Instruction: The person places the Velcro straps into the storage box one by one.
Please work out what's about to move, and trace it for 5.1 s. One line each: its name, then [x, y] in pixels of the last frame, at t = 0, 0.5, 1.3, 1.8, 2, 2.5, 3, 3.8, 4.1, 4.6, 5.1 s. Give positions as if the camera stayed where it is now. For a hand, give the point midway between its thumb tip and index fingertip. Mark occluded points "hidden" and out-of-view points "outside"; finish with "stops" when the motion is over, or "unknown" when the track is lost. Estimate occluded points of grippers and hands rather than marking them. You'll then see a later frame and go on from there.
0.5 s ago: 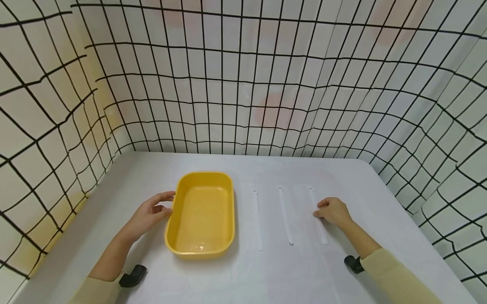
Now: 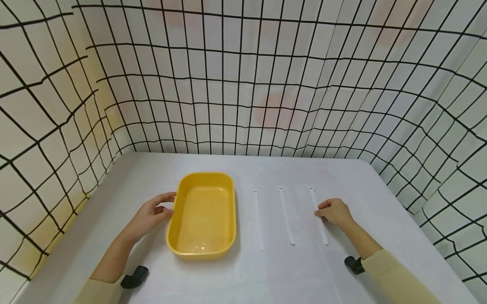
white Velcro strap: [319, 215] [319, 216] [316, 210] [311, 208] [308, 208] [301, 207] [293, 208] [276, 203] [269, 202] [258, 203] [249, 200]
right hand: [321, 211] [321, 209] [317, 205] [312, 203] [309, 202] [304, 200] [296, 202] [279, 197] [272, 197] [261, 197] [251, 194]

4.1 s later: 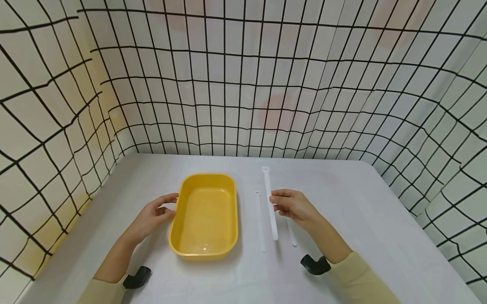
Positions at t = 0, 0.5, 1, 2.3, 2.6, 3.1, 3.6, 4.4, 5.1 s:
white Velcro strap: [271, 203] [260, 204] [250, 201] [222, 203] [217, 203] [207, 205] [199, 210] [192, 211] [191, 215]
right hand: [274, 198] [263, 198] [253, 195] [226, 195] [221, 194] [212, 198] [203, 202] [196, 205] [195, 209]

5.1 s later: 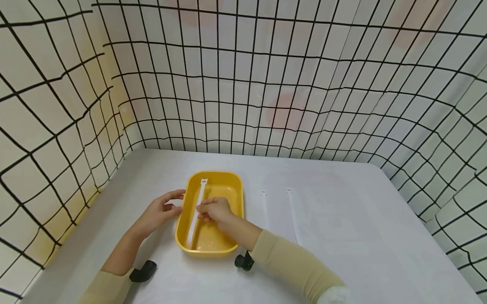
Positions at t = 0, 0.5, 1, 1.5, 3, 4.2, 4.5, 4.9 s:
right hand: [202, 206] [201, 212] [201, 213] [202, 215] [198, 206] [251, 210] [261, 212] [279, 214]

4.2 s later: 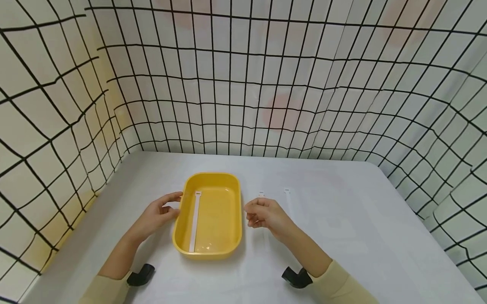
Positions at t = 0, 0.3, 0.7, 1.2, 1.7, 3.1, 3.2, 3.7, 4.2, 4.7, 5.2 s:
right hand: [248, 211] [258, 212] [276, 214] [288, 209] [296, 205] [295, 213] [295, 213] [294, 212] [293, 212] [293, 210] [290, 207]

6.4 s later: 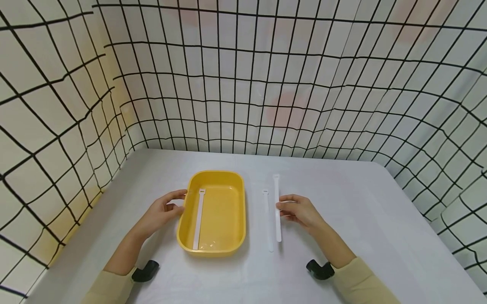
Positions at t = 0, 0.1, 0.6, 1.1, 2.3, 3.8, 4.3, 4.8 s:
white Velcro strap: [278, 208] [275, 208] [268, 207] [259, 205] [235, 204] [209, 208] stops
right hand: [281, 201] [279, 202] [272, 201] [262, 199] [237, 198] [212, 202] stops

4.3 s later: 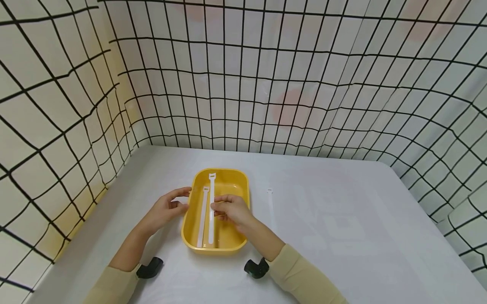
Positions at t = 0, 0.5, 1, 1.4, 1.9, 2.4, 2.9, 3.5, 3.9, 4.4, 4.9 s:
right hand: [215, 202] [214, 204] [215, 207] [214, 209] [215, 211] [216, 212] [216, 215] [217, 216] [217, 215] [217, 214] [213, 205]

